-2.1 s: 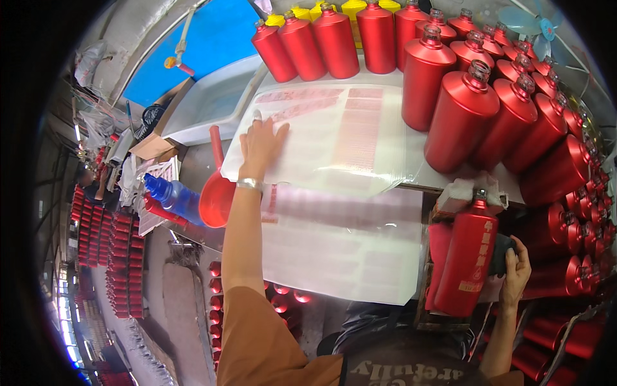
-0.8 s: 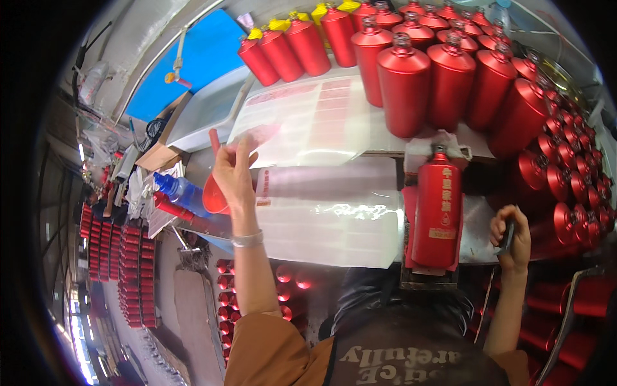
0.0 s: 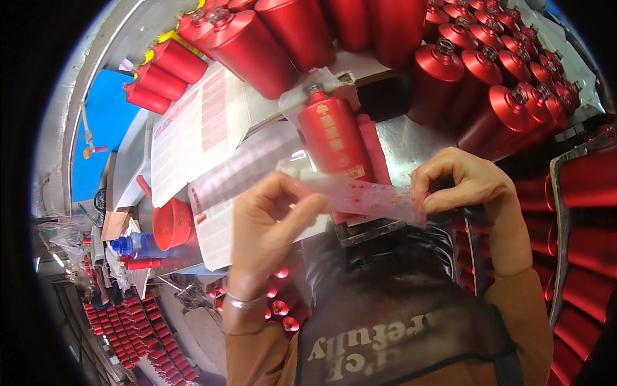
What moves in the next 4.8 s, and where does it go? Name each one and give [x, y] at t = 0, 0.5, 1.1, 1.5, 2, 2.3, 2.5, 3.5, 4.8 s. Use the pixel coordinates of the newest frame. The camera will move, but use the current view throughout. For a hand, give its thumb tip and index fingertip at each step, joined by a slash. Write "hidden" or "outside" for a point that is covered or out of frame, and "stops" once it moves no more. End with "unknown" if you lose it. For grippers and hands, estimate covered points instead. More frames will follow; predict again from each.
translucent patterned decal strip: [364, 199] [371, 191] [359, 194] [352, 197] [351, 196] [350, 194] [350, 195] [351, 198] [356, 196]
black scraper card: [469, 212] [461, 194] [437, 184] hidden hidden hidden hidden hidden [406, 177]
left hand: [319, 198]/[311, 201] [329, 206]/[318, 204] [345, 193]/[310, 159] [342, 193]/[309, 161] [342, 194]/[311, 161] [341, 193]/[312, 161] [341, 194]/[313, 161] [337, 196]/[311, 165] [357, 211]/[314, 167]
right hand: [423, 213]/[422, 210] [423, 179]/[427, 178] [403, 156]/[405, 132] [361, 186]/[367, 142] [364, 190]/[370, 145] [363, 189]/[369, 145] [363, 189]/[370, 145] [388, 215]/[377, 186] [411, 171]/[415, 154]

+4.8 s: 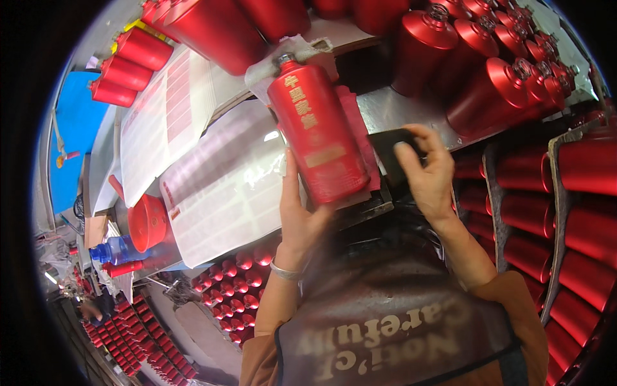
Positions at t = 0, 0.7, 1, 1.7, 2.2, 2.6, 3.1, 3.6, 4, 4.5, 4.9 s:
red bottle with gold lettering: [317, 132] [324, 128] [319, 130] [326, 127] [332, 119] [325, 125] [312, 133] stops
translucent patterned decal strip: [336, 178] [355, 173] [347, 181] [342, 168] [349, 157] [340, 167] [342, 178] [343, 181] [340, 181] [340, 182] [330, 188]
black scraper card: [393, 154] [381, 159] [374, 162] [404, 182] [392, 209] [383, 228] [422, 204] [393, 215] [392, 217] hidden hidden
left hand: [338, 194]/[288, 147] [350, 187]/[306, 142] [341, 189]/[300, 146] [366, 187]/[293, 135] [363, 179]/[321, 141] [355, 190]/[300, 139] [326, 208]/[261, 166] [300, 207]/[295, 199] [273, 197]/[277, 192] [326, 202]/[300, 163] [331, 196]/[298, 165]
right hand: [399, 148]/[403, 129] [348, 235]/[329, 220] [374, 161]/[376, 140] [402, 174]/[407, 137] [365, 194]/[382, 124] [347, 204]/[333, 213] [393, 164]/[378, 162] [366, 182]/[359, 155] [368, 183]/[361, 158] [366, 184]/[361, 149] [348, 204]/[342, 177]

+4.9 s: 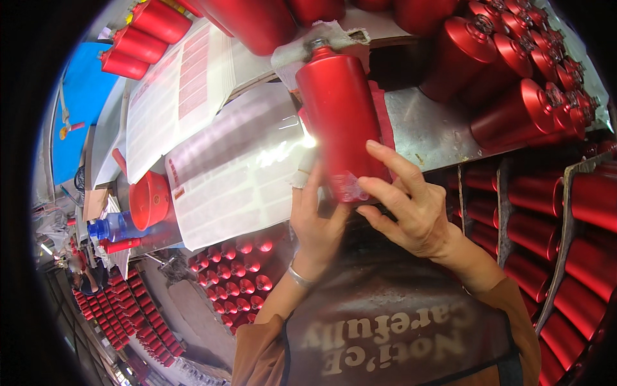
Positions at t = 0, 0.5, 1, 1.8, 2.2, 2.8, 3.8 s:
translucent patterned decal strip: [351, 186] [350, 186] [351, 186] [354, 179] [363, 179] stops
left hand: [348, 192]/[318, 157] [348, 201]/[318, 162] [331, 186]/[314, 150] [371, 176]/[302, 127] [348, 164]/[307, 131] [350, 171]/[302, 136] [344, 169]/[301, 135]
right hand: [368, 204]/[367, 177] [365, 196]/[372, 185] [373, 189]/[378, 181] [389, 165]/[379, 146] [383, 173]/[388, 131] [376, 171]/[381, 132] [372, 178]/[380, 135]

